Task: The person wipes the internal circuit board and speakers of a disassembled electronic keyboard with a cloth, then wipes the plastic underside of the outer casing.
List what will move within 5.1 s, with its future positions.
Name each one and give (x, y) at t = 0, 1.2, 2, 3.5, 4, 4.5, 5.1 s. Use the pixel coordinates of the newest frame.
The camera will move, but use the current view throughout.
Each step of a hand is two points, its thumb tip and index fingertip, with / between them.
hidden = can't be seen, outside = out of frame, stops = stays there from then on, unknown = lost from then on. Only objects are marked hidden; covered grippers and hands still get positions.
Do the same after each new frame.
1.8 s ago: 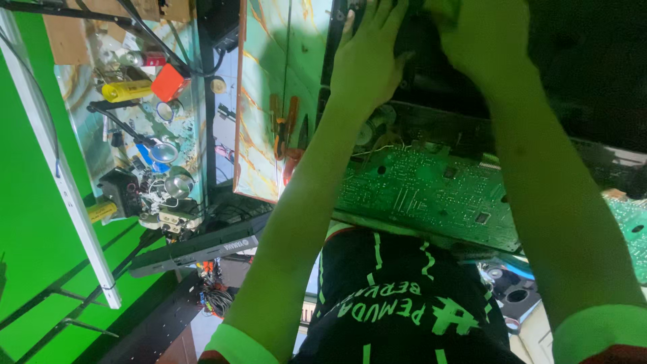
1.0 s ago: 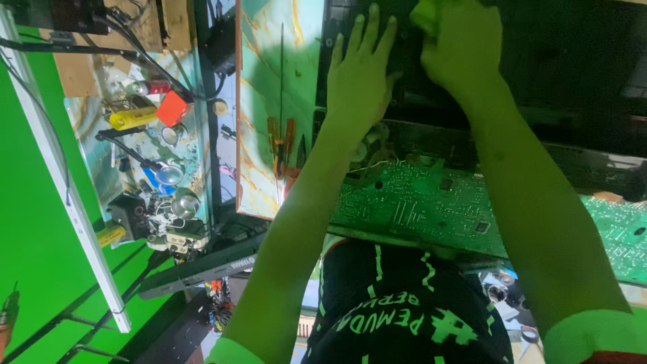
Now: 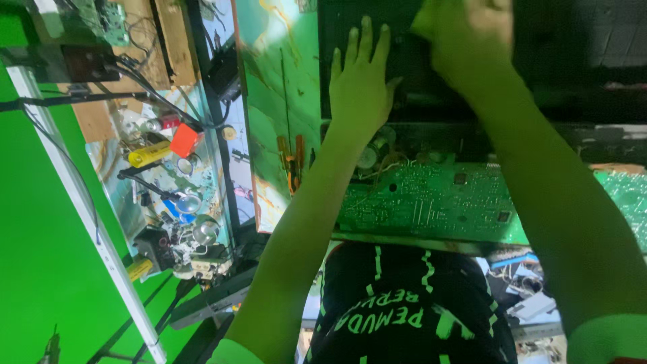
yellow-green wiping cloth: (425, 20) (491, 7) outside (477, 36) (483, 44) (488, 51) (483, 55)
left hand: (395, 79)/(384, 25) (467, 42)/outside (457, 34)/outside (449, 44)/(442, 10) unknown
right hand: (446, 33)/(445, 12) (493, 22)/(503, 14) outside (494, 31)/(508, 25) unknown

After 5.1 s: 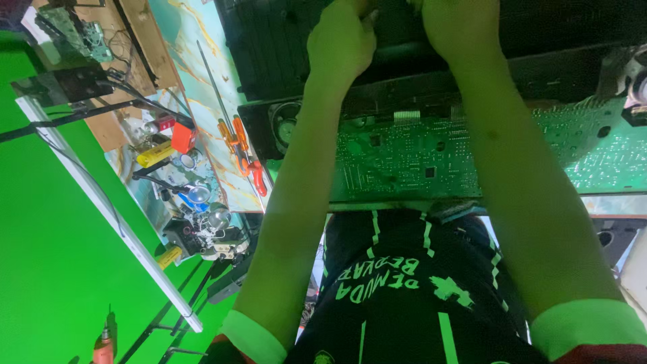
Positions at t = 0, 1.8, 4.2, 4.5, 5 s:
yellow-green wiping cloth: (414, 4) hidden hidden outside (368, 3)
left hand: (370, 15)/(364, 2) outside unknown

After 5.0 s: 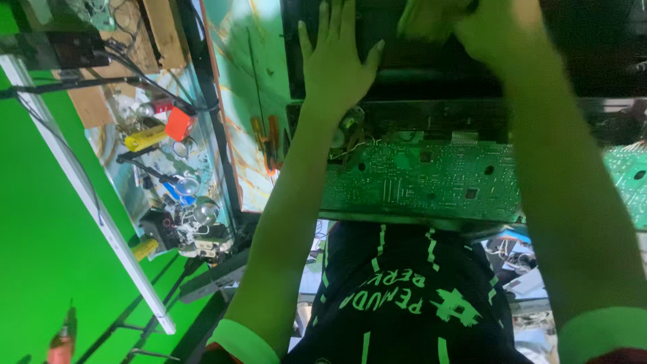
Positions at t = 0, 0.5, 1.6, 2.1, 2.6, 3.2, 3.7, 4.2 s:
yellow-green wiping cloth: (429, 18) outside outside outside outside outside (430, 20) outside
left hand: (378, 44)/outside (405, 40)/outside (415, 36)/outside (414, 37)/outside (408, 34)/outside (397, 46)/outside (389, 46)/outside (382, 49)/outside
right hand: (469, 21)/(481, 7) outside outside outside outside (507, 6)/outside (442, 52)/(466, 8) outside

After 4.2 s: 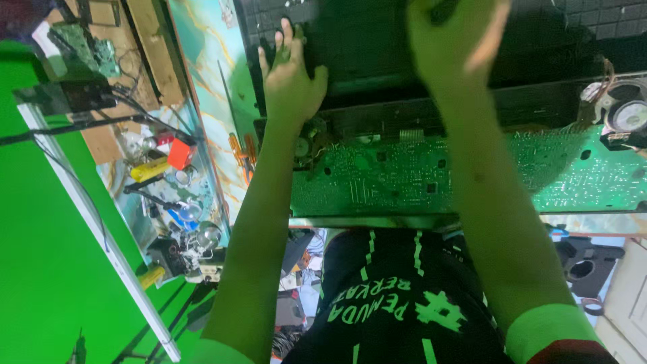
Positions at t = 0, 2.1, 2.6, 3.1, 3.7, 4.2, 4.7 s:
yellow-green wiping cloth: (439, 9) (374, 48) hidden hidden (313, 28) (284, 30) (253, 31)
left hand: (320, 70)/(294, 29) (327, 90)/(279, 54) (325, 91)/(278, 54) (331, 93)/(285, 53) (329, 95)/(285, 57) stops
right hand: (417, 15)/outside (386, 51)/(389, 43) unknown

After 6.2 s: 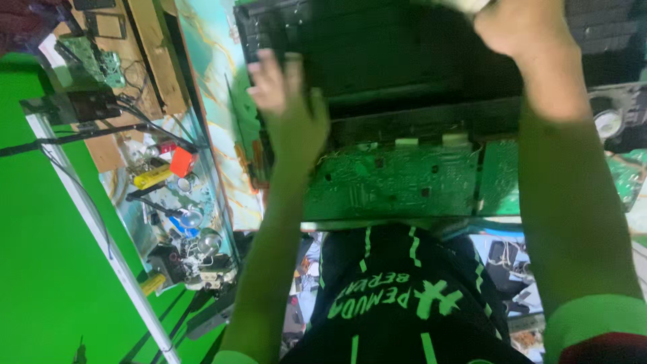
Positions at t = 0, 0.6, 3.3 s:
yellow-green wiping cloth: (465, 4) (421, 18) hidden
left hand: (316, 92)/(290, 57) (374, 102)/(373, 84) (461, 113)/(447, 85)
right hand: (476, 13)/(481, 5) (434, 37)/(445, 17) unknown

